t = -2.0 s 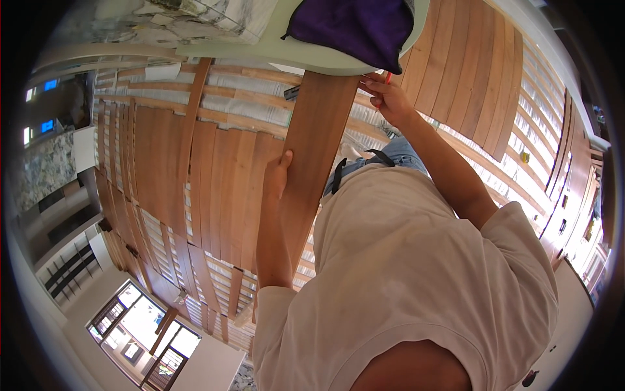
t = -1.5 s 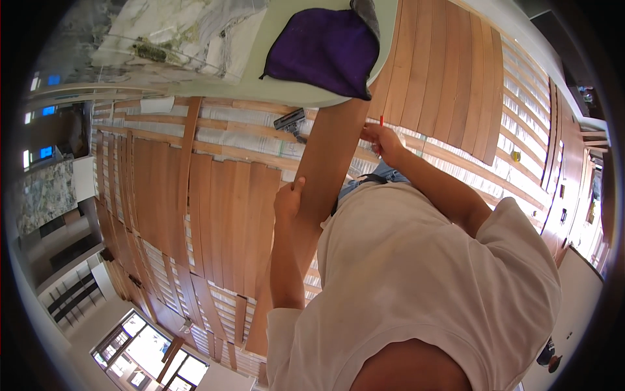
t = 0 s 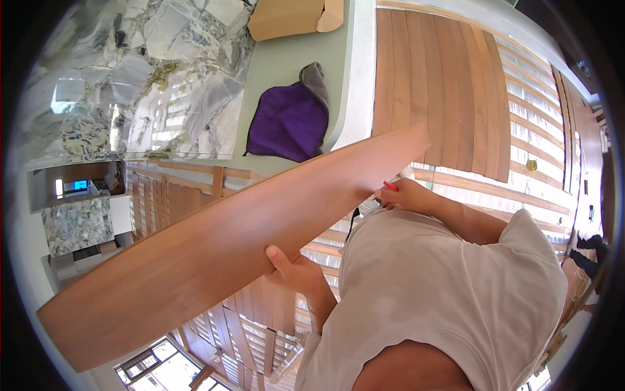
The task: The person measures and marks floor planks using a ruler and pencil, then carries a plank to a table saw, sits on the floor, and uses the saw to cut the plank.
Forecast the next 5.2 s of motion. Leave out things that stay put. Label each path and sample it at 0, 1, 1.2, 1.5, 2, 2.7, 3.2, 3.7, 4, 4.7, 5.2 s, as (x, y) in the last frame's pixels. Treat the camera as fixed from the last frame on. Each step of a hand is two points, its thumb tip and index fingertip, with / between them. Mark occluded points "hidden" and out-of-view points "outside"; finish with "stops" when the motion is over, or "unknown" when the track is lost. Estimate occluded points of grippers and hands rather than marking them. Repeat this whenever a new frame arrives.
long brown wooden floor plank: (249, 233) (359, 168) (358, 165) (354, 165) (360, 135) (357, 118) (358, 113) (357, 106) (354, 105) (357, 97) (368, 122)
red pencil: (390, 186) (401, 98) (394, 85) (388, 66) hidden hidden hidden hidden hidden hidden hidden
left hand: (267, 252)/(260, 235) (350, 258)/(344, 245) (358, 243)/(351, 233) (363, 226)/(349, 217) (375, 179)/(355, 186) (373, 140)/(353, 152) (369, 136)/(359, 141) (367, 132)/(356, 139) (364, 131)/(353, 136) (370, 131)/(364, 139) (375, 87)/(369, 92)
right hand: (379, 191)/(387, 201) (390, 99)/(390, 104) (382, 84)/(383, 88) (376, 65)/(378, 70) (372, 43)/(372, 46) (362, 17)/(362, 24) (357, 19)/(358, 27) (353, 13)/(354, 23) (353, 10)/(356, 20) (355, 22)/(359, 28) (361, 37)/(366, 46)

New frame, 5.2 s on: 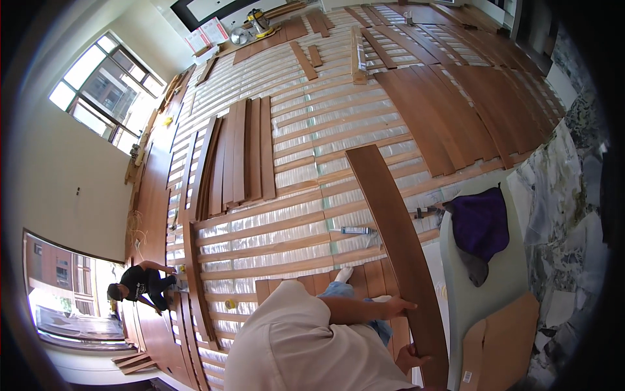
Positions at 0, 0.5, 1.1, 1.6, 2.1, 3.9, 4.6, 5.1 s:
long brown wooden floor plank: (412, 274) (364, 210) (298, 119) (243, 102) (234, 99) (253, 94) (278, 110) (298, 112)
red pencil: hidden hidden hidden hidden hidden (306, 108) (304, 144) (332, 165)
left hand: (417, 304)/(420, 298) (366, 254)/(372, 247) (279, 181)/(283, 173) (247, 132)/(246, 128) (233, 122)/(233, 121) (235, 98)/(239, 106) (263, 99)/(259, 104) (298, 98)/(294, 100)
right hand: (433, 353)/(427, 347) (388, 301)/(381, 297) (319, 186)/(324, 180) (276, 138)/(283, 137) (259, 125)/(264, 125) (300, 107)/(299, 113) (301, 140)/(298, 144) (335, 155)/(329, 153)

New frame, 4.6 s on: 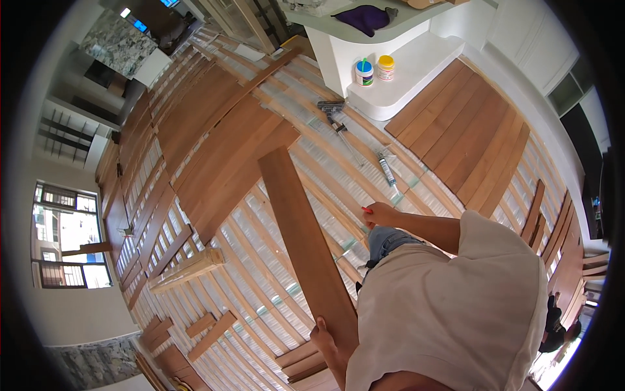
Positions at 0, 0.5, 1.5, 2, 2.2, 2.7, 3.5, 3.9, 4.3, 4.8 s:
long brown wooden floor plank: (325, 288) (332, 236) (285, 129) (289, 113) (295, 110) (308, 112) (356, 150) (394, 149) (429, 123) (448, 93)
red pencil: (367, 209) (378, 158) (351, 92) (351, 79) (356, 77) (369, 76) (386, 94) (390, 88) (398, 75) (398, 55)
left hand: (318, 316)/(326, 324) (307, 249)/(308, 262) (264, 135)/(260, 147) (267, 121)/(261, 135) (274, 118)/(265, 132) (289, 120)/(283, 132) (339, 166)/(337, 183) (384, 170)/(388, 188) (438, 148)/(446, 161) (462, 111)/(471, 122)
right hand: (364, 215)/(369, 221) (366, 159)/(365, 171) (344, 91)/(339, 99) (345, 78)/(340, 83) (350, 77)/(345, 81) (362, 77)/(358, 80) (383, 97)/(379, 104) (389, 91)/(389, 100) (398, 78)/(401, 87) (398, 59)/(404, 66)

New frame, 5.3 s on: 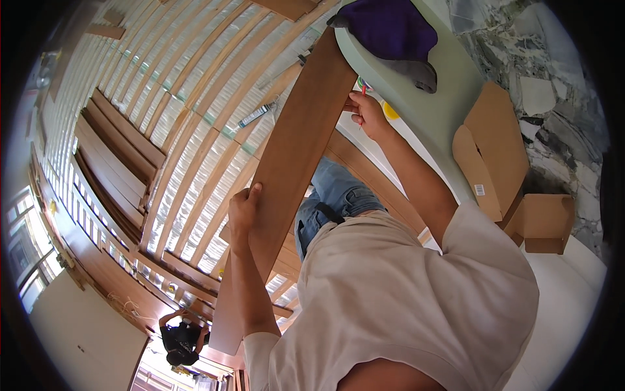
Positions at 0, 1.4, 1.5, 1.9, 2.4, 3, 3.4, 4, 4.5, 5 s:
long brown wooden floor plank: (286, 171) (286, 155) (288, 154) (291, 155) (295, 156) (294, 156) (293, 158) (298, 157) (296, 151) (295, 152)
red pencil: (363, 91) (367, 94) (367, 95) (370, 100) (370, 99) (369, 98) (370, 106) stops
left hand: (259, 185)/(255, 201) (262, 163)/(255, 180) (262, 162)/(255, 178) (266, 163)/(258, 180) (270, 163)/(262, 183) (269, 162)/(261, 182) (270, 164)/(262, 184) (274, 164)/(267, 182) (272, 159)/(265, 178) (272, 159)/(263, 179)

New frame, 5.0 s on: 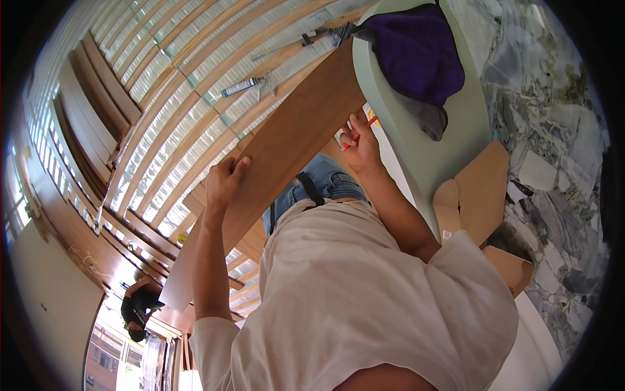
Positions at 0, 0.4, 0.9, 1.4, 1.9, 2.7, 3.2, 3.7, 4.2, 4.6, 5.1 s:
red pencil: (363, 129) (363, 130) (362, 130) (363, 130) (365, 133) (356, 39) (360, 25) (361, 27) (357, 59) (365, 97) (372, 150)
right hand: (355, 116)/(353, 104) (355, 116)/(353, 102) (356, 115)/(353, 102) (355, 115)/(353, 102) (361, 117)/(353, 104) (359, 34)/(361, 30) (356, 29)/(359, 27) (357, 31)/(360, 28) (355, 62)/(356, 58) (368, 100)/(370, 99) (362, 141)/(371, 144)

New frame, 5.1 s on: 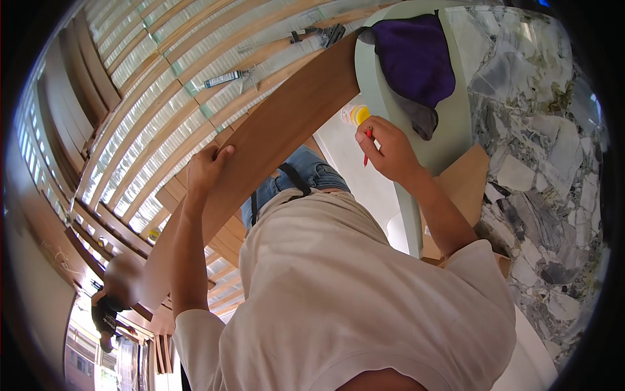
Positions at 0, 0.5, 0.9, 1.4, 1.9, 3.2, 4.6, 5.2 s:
long brown wooden floor plank: (256, 147) (219, 175) (188, 211) (165, 239) (128, 241) (67, 265) (49, 272) (57, 282)
red pencil: (368, 145) (305, 126) (281, 113) (223, 145) (105, 104) (27, 195) hidden (40, 309)
left hand: (232, 147)/(219, 163) (193, 193)/(192, 211) (171, 228)/(184, 230) (157, 251)/(175, 248) (130, 255)/(143, 245) (68, 272)/(70, 263) (49, 273)/(48, 270) (56, 286)/(56, 276)
right hand: (359, 135)/(366, 139) (300, 128)/(310, 133) (276, 117)/(286, 123) (223, 152)/(226, 152) (104, 109)/(108, 111) (28, 199)/(31, 199) unknown

